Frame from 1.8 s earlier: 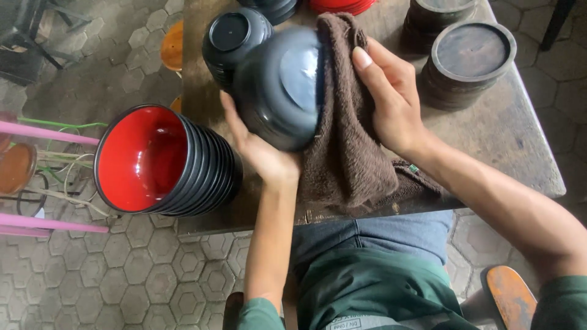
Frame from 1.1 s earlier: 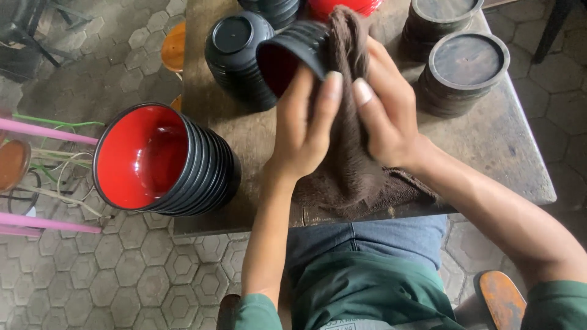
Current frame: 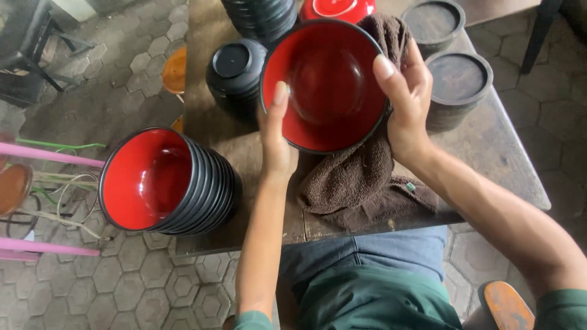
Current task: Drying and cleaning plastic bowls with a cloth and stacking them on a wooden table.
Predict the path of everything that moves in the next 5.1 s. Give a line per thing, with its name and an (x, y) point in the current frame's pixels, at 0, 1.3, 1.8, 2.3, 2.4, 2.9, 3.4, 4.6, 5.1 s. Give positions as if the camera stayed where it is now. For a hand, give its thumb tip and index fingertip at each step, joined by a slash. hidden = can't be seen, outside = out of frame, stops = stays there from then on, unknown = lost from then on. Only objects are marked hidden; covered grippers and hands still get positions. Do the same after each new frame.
black ribbed bowl with red interior: (325, 86) (335, 60) (341, 65) (343, 63) (344, 61) (320, 64) (322, 72) (315, 78) (316, 77)
brown cloth: (358, 156) (342, 161) (341, 161) (341, 160) (339, 141) (339, 154) (335, 149) (338, 151) (329, 145)
left hand: (280, 91)/(278, 68) (321, 111)/(283, 59) (448, 291)/(424, 239) outside/(444, 309) (459, 298)/(420, 272) (296, 94)/(285, 34) (304, 100)/(285, 49) (279, 85)/(276, 51) (269, 100)/(271, 50)
right hand: (379, 62)/(376, 31) (315, 128)/(309, 107) (328, 128)/(310, 105) (327, 124)/(310, 101) (325, 116)/(315, 100) (322, 125)/(302, 115) (303, 145)/(308, 83) (331, 137)/(300, 122) (308, 169)/(288, 122)

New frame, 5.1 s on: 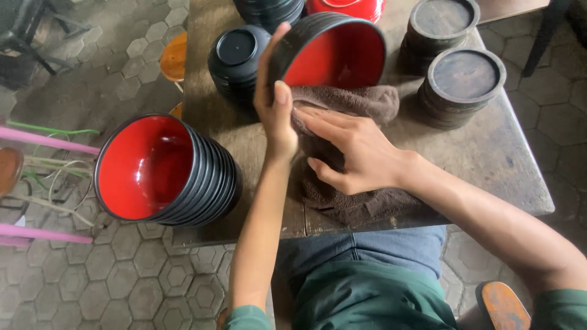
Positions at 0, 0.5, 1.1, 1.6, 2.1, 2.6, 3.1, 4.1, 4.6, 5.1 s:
black ribbed bowl with red interior: (328, 66) (343, 76) (327, 83) (343, 74) (338, 66) (354, 69) (369, 49) (339, 59) (331, 69) (320, 77)
brown cloth: (338, 138) (334, 145) (347, 147) (349, 146) (340, 145) (337, 147) (352, 153) (343, 158) (341, 158) (343, 147)
left hand: (279, 88)/(282, 35) (274, 78)/(302, 37) (299, 62)/(304, 42) (298, 64)/(306, 41) (287, 70)/(288, 39) (304, 68)/(340, 69) (285, 70)/(323, 50) (293, 73)/(326, 73) (287, 81)/(316, 75) (273, 60)/(280, 42)
right hand: (315, 162)/(296, 113) (322, 178)/(307, 109) (311, 135)/(321, 93) (323, 113)/(326, 74) (311, 151)/(301, 100) (339, 154)/(317, 86) (337, 106)/(335, 108) (325, 125)/(330, 130) (344, 153)/(306, 96) (342, 111)/(326, 82)

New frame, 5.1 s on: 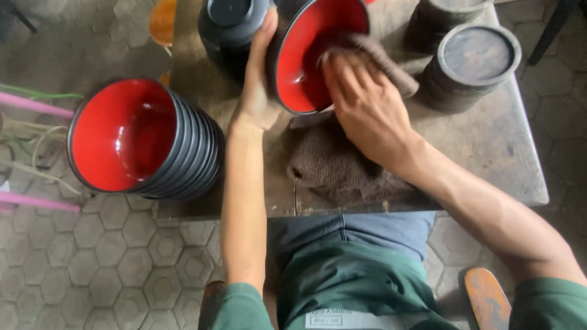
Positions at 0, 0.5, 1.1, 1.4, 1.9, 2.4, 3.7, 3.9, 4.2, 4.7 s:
black ribbed bowl with red interior: (319, 50) (340, 47) (355, 37) (341, 56) (342, 56) (327, 41) (329, 80) (328, 63) (343, 67) (341, 67)
brown cloth: (339, 128) (342, 141) (343, 145) (339, 124) (341, 127) (330, 107) (354, 114) (351, 117) (350, 117) (358, 108)
left hand: (269, 28)/(277, 8) (295, 54)/(318, 44) (330, 76)/(327, 10) (292, 40)/(324, 31) (303, 68)/(331, 15) (263, 46)/(285, 25) (296, 33)/(319, 46) (284, 28)/(304, 19) (296, 32)/(300, 51) (295, 31)/(318, 39)
right hand: (341, 90)/(326, 56) (353, 131)/(304, 68) (335, 80)/(333, 68) (309, 126)/(284, 104) (345, 115)/(325, 55) (338, 136)/(294, 124) (350, 106)/(323, 62) (350, 118)/(320, 93) (346, 128)/(304, 83) (345, 103)/(327, 46)

